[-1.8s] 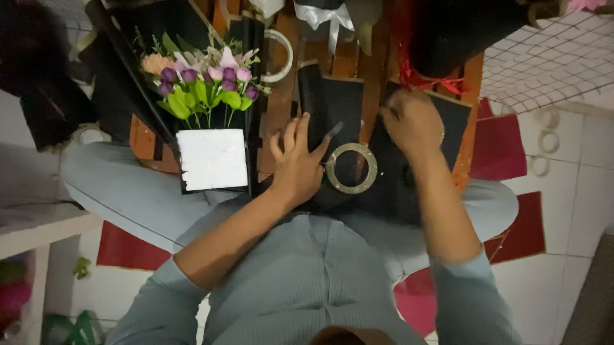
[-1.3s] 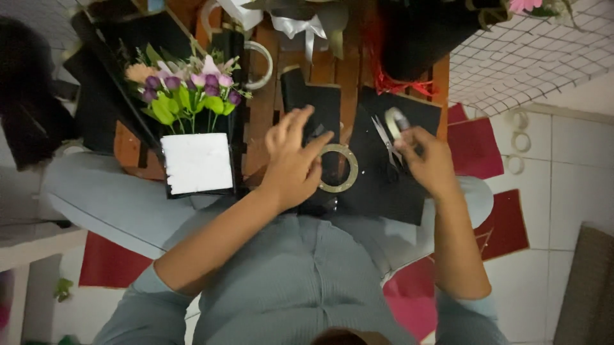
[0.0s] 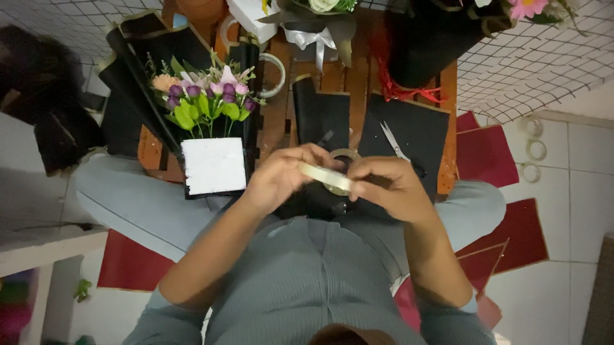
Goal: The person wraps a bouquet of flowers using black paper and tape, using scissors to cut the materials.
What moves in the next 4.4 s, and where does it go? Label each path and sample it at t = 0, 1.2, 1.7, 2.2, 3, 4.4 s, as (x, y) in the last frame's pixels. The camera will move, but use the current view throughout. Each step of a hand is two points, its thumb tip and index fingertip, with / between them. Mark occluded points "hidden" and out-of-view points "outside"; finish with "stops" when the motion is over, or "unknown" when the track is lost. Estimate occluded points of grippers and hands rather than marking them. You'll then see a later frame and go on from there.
left hand: (299, 163)/(308, 175) (294, 170)/(295, 184) (324, 180)/(322, 183) (342, 189)/(329, 193) (339, 185)/(321, 192) (326, 155)/(318, 174)
right hand: (351, 187)/(345, 189) (360, 200)/(346, 198) (349, 189)/(349, 189) (344, 194)/(343, 186) (356, 187)/(345, 189) (357, 179)/(360, 184)

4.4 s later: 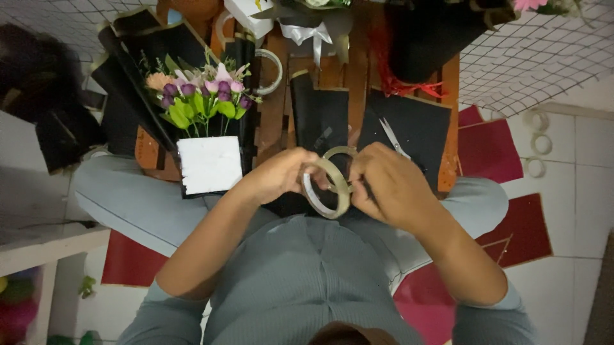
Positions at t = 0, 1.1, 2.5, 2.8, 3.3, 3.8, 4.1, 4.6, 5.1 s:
clear tape roll: (325, 188) (330, 169) (330, 205) (328, 205) (332, 214) stops
black-handled scissors: (397, 149) (397, 149) (402, 154) (408, 165) (386, 204) (385, 204) (391, 204) (386, 205) (407, 168)
left hand: (322, 154)/(314, 173) (327, 145)/(335, 143) (341, 208)/(339, 152) (341, 204)/(337, 149) (348, 213)/(342, 157) (351, 216)/(346, 158) (343, 217)/(343, 165) (351, 218)/(348, 158) (350, 222)/(340, 151)
right hand: (353, 180)/(356, 184) (327, 188)/(321, 192) (406, 174)/(411, 169) (420, 181)/(421, 175) (409, 230)/(389, 198) (409, 219)/(388, 200) (423, 222)/(401, 198) (405, 218)/(388, 198) (415, 188)/(416, 181)

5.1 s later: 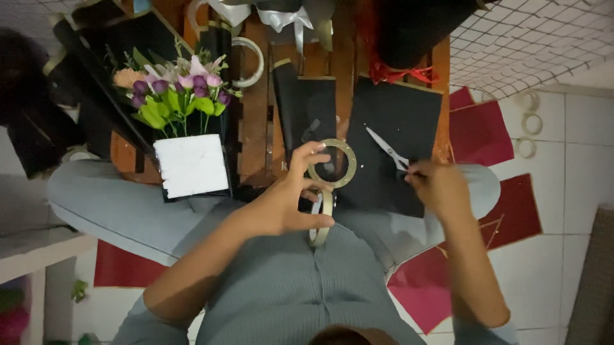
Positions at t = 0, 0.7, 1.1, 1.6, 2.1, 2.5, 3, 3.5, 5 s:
clear tape roll: (321, 217) (322, 212) (408, 148) (403, 157) stops
clear tape roll: (332, 163) (332, 163) (332, 163) (331, 163) (373, 136) stops
black-handled scissors: (398, 159) (378, 163) stops
folded black paper sheet: (307, 120) (307, 120) (307, 120) (308, 116) (208, 124) (6, 185) outside outside (110, 135)
flower bouquet on white foam block: (181, 112) (181, 112) (181, 112) (181, 112) (181, 112) (181, 112) (185, 113) (175, 113) (212, 110)
left hand: (338, 225)/(326, 149) (333, 206)/(291, 139) (291, 154)/(242, 114) (302, 151)/(250, 108) (230, 162)/(134, 145) (92, 200)/outside (79, 180)/outside (106, 181)/outside (164, 151)/(127, 159)
right hand: (406, 180)/(407, 173) (321, 256)/(330, 188) (391, 168)/(404, 135) (325, 189)/(324, 181) (365, 153)/(364, 157) (228, 174)/(254, 134) (190, 170)/(232, 131) (183, 169)/(226, 137) (230, 159)/(241, 135)

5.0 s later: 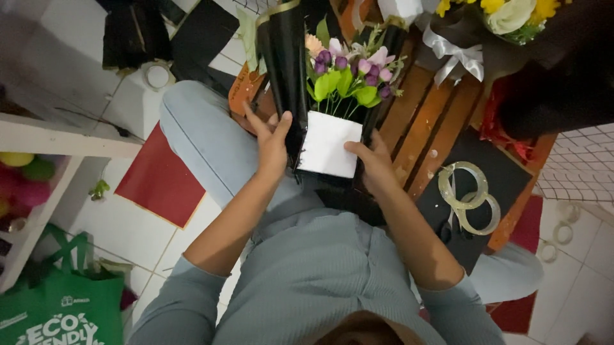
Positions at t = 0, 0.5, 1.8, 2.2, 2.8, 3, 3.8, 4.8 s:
folded black paper sheet: (287, 81) (280, 81) (288, 71) (277, 43) (288, 51) (290, 50) (306, 50) (324, 19)
flower bouquet on white foam block: (343, 94) (342, 92) (363, 87) (361, 67) (369, 72) (370, 72) (368, 77) (378, 84)
left hand: (290, 111)/(245, 101) (304, 125)/(234, 102) (326, 140)/(241, 98) (317, 116)/(229, 74) (332, 132)/(252, 92) (337, 135)/(257, 95) (328, 139)/(263, 101) (328, 145)/(280, 106)
right hand: (343, 145)/(354, 128) (347, 154)/(370, 125) (344, 155)/(375, 121) (354, 141)/(373, 107) (349, 140)/(373, 113) (350, 139)/(373, 115) (361, 122)/(368, 101) (277, 94)/(283, 103)

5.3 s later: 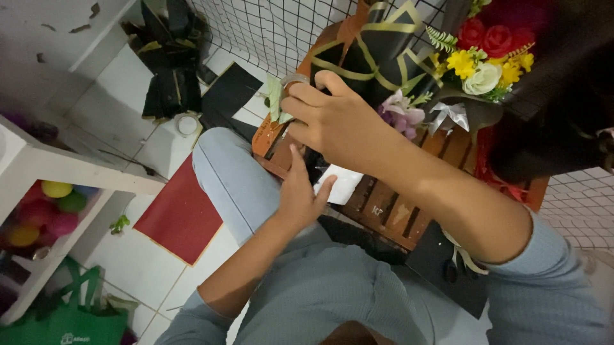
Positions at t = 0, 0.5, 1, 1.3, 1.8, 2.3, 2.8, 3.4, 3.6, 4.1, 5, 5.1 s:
folded black paper sheet: (334, 69) (341, 102) (348, 98) (342, 97) (333, 90) (339, 88) (345, 90) (344, 86) (343, 86) (332, 87) (319, 96) (310, 91)
flower bouquet on white foam block: (379, 125) (371, 131) (370, 129) (367, 125) (360, 119) (366, 118) (371, 119) (368, 116) (367, 116) (361, 114) (358, 112) (353, 109)
left hand: (333, 179)/(292, 146) (338, 175)/(278, 144) (343, 174)/(286, 140) (339, 169)/(288, 138) (323, 165)/(297, 154) (327, 162)/(300, 147) (326, 155)/(316, 147) (323, 152)/(318, 146) (327, 154)/(316, 144) (322, 146)/(308, 142) (338, 163)/(295, 140) (328, 160)/(288, 142)
right hand: (294, 122)/(310, 131) (321, 178)/(323, 186) (312, 161)/(319, 167) (317, 159)/(326, 165) (316, 167)/(314, 169) (312, 150)/(321, 162) (317, 155)/(331, 167) (320, 156)/(333, 165) (321, 152)/(331, 161) (317, 146)/(332, 149) (330, 157)/(332, 150) (328, 165)/(333, 158)

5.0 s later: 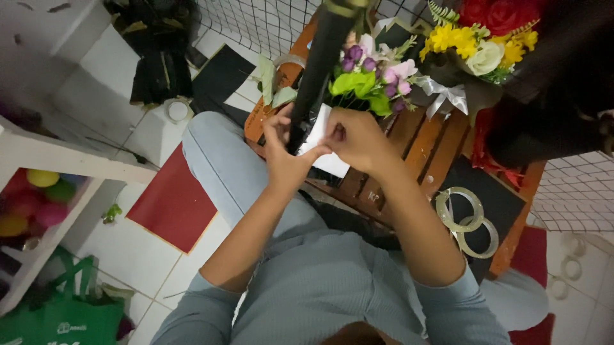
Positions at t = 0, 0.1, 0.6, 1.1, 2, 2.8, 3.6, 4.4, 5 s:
folded black paper sheet: (314, 77) (305, 71) (313, 66) (318, 66) (328, 73) (319, 80) (248, 96) (251, 93) (267, 93)
flower bouquet on white foam block: (355, 94) (350, 91) (360, 91) (357, 92) (361, 106) (353, 103) (322, 101) stops
left hand: (334, 148)/(289, 125) (324, 146)/(283, 127) (326, 134)/(288, 125) (321, 138)/(296, 126) (323, 143)/(303, 130) (326, 148)/(279, 120) (311, 175)/(292, 129) (322, 157)/(285, 129) (302, 153)/(271, 140)
right hand: (325, 142)/(328, 135) (324, 150)/(329, 143) (313, 121)/(304, 116) (314, 125)/(308, 131) (307, 134)/(308, 132) (365, 123)/(391, 106) (325, 167)/(341, 133) (321, 160)/(351, 123) (319, 149)/(350, 124)

